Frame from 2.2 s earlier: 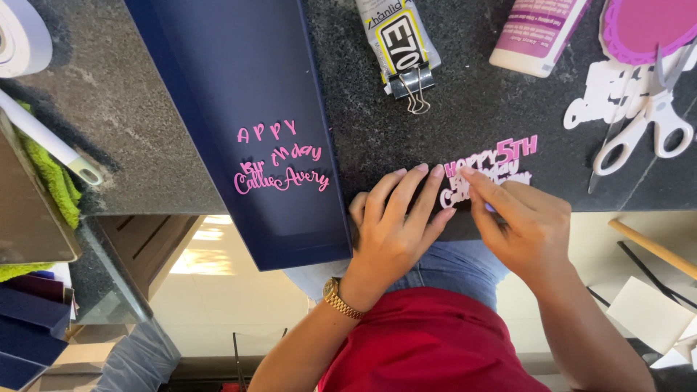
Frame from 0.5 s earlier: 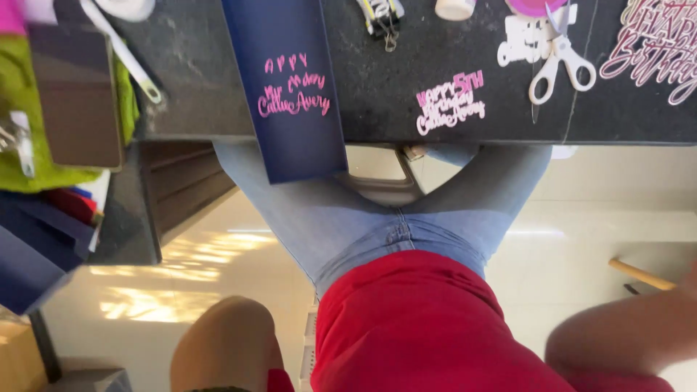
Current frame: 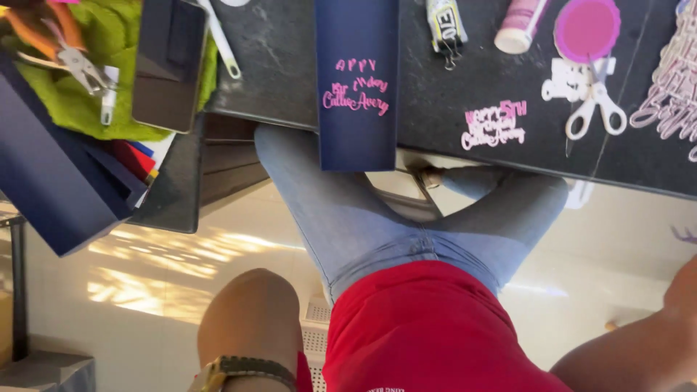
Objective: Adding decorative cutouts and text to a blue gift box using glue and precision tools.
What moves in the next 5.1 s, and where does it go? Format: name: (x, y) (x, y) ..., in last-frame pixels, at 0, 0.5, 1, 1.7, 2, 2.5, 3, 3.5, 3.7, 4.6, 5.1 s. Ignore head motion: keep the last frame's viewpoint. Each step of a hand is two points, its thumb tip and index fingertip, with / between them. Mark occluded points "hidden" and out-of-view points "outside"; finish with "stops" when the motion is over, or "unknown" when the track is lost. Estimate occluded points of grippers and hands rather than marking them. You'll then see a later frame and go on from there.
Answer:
purple tweezers: hidden (480, 146) (369, 65) (365, 58) (369, 58) (351, 77) (346, 80) (389, 74) (406, 88) (610, 182) (608, 168)
pink letter A cutout: (340, 65) (340, 65) (340, 65) (340, 65) (340, 65) (340, 65) (340, 65) (359, 94) (383, 121) (470, 203) (509, 257)

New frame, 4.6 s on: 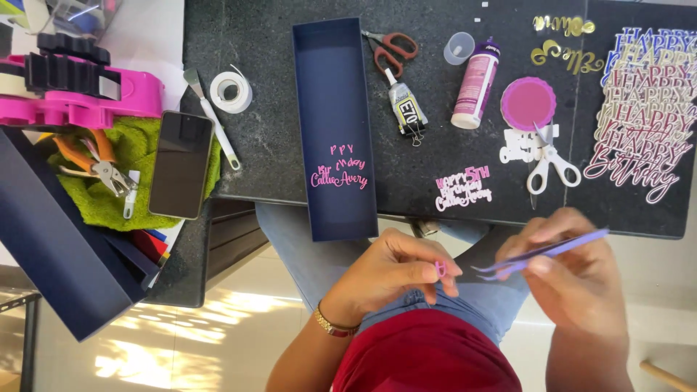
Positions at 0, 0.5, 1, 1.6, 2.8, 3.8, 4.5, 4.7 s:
purple tweezers: (541, 253) (532, 244) (508, 258) (544, 246) (443, 222) (534, 348) (527, 357) (526, 358)
pink glue bottle with purple cap: (476, 85) (476, 85) (476, 85) (476, 85) (484, 82) (645, 327) (639, 327) (647, 329)
pink letter A cutout: (440, 268) (476, 322) (487, 331) (478, 303) (466, 194) (598, 326) (597, 333) (595, 333)
left hand: (442, 272)/(457, 275) (473, 325)/(487, 334) (482, 333)/(483, 349) (455, 269)/(489, 306) (442, 230)/(459, 226) (529, 337)/(545, 327) (522, 335)/(547, 330) (516, 334)/(548, 331)
right hand: (531, 261)/(535, 242) (530, 266)/(517, 214) (504, 280)/(491, 229) (531, 264)/(548, 228) (504, 86)/(484, 73) (677, 323)/(628, 310) (678, 327)/(635, 308) outside/(639, 312)

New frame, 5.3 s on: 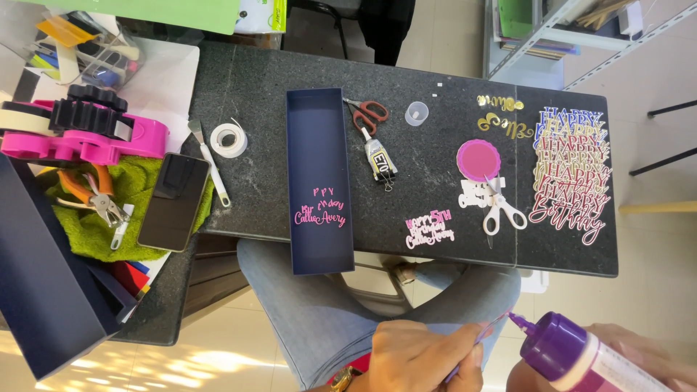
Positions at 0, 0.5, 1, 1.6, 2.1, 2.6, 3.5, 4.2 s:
purple tweezers: (468, 351) (469, 350) (471, 351) (479, 342) (479, 342) (431, 305) (420, 356) (451, 389)
pink glue bottle with purple cap: (591, 360) (596, 359) (591, 364) (588, 365) (587, 366) (498, 181) (422, 170) (422, 170)
pink letter A cutout: (506, 314) (507, 315) (505, 319) (501, 322) (500, 322) (456, 285) (409, 309) (452, 341)
left hand: (454, 333)/(481, 327) (451, 337)/(479, 330) (451, 339)/(479, 331) (442, 341)/(479, 332) (447, 341)/(478, 334) (429, 312)/(450, 307) (423, 332)/(408, 357) (464, 363)/(438, 389)
right hand: (650, 373)/(611, 354) (656, 370)/(639, 349) (647, 388)/(625, 348) (629, 389)/(612, 349) (622, 381)/(613, 347) (475, 184)/(511, 164) (459, 289)/(445, 268) (473, 304)/(444, 346)

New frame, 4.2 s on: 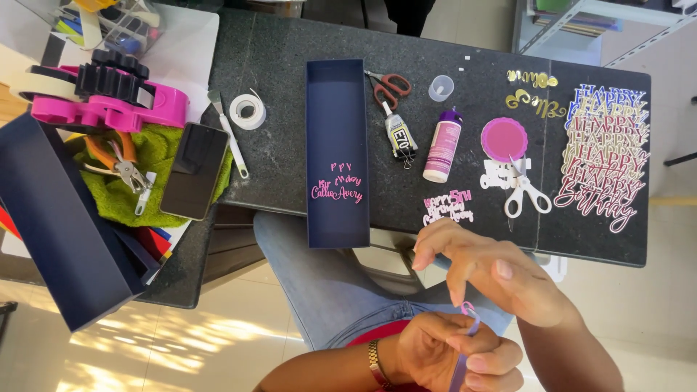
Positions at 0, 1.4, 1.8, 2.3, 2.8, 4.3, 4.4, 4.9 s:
purple tweezers: (463, 354) (459, 300) (458, 277) (426, 233) (428, 229) (429, 227) (429, 227) (463, 240)
pink letter A cutout: (467, 308) (453, 263) (469, 245) (431, 203) (431, 197) (431, 199) (431, 199) (432, 186)
left hand: (478, 329)/(450, 353) (460, 279)/(457, 292) (455, 253)/(470, 256) (426, 195)/(428, 185) (427, 191)/(430, 183) (425, 200)/(434, 186) stops
right hand: (494, 264)/(460, 308) (460, 306)/(448, 311) (452, 287)/(446, 283) (425, 237)/(424, 236) (423, 239)/(423, 238) (422, 239)/(420, 238) (422, 239)/(420, 238) (453, 242)/(457, 238)

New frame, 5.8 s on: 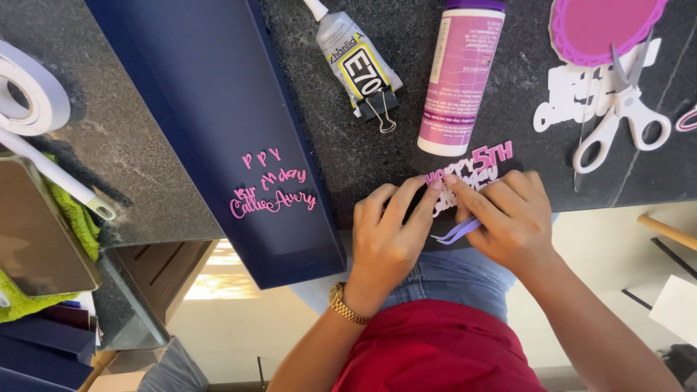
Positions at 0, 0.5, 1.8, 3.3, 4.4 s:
purple tweezers: (461, 231) (464, 231) (456, 230) (491, 267) (515, 319)
pink letter P cutout: (247, 160) (247, 160) (247, 160) (247, 160) (281, 228)
left hand: (428, 197)/(440, 187) (428, 198)/(435, 189) (428, 199)/(441, 183) (222, 216)/(211, 197) (272, 298)/(260, 299)
right hand: (467, 193)/(450, 179) (470, 192)/(454, 178) (465, 196)/(447, 181) (487, 263)/(506, 262) (503, 337)/(500, 312)

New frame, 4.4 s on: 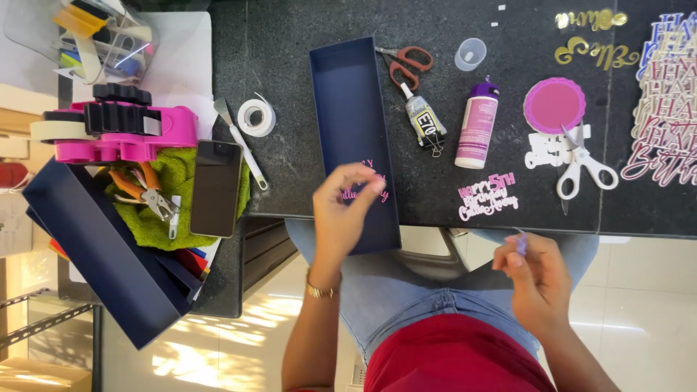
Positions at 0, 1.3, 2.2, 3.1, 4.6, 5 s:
purple tweezers: (521, 244) (508, 305) (470, 332) (540, 373) (545, 382) (543, 383)
pink glue bottle with purple cap: (477, 125) (477, 125) (475, 127) (694, 346) (675, 374) (682, 379)
pink letter P cutout: (379, 177) (479, 285) (467, 257) (556, 339) (561, 348) (560, 347)
left hand: (382, 184)/(377, 181) (503, 317)/(497, 276) (468, 286)/(481, 295) (525, 366)/(520, 387) (538, 380)/outside (538, 381)/outside
right hand: (514, 257)/(511, 243) (526, 311)/(520, 302) (494, 128)/(462, 126) outside outside/(630, 343) outside/(641, 359)

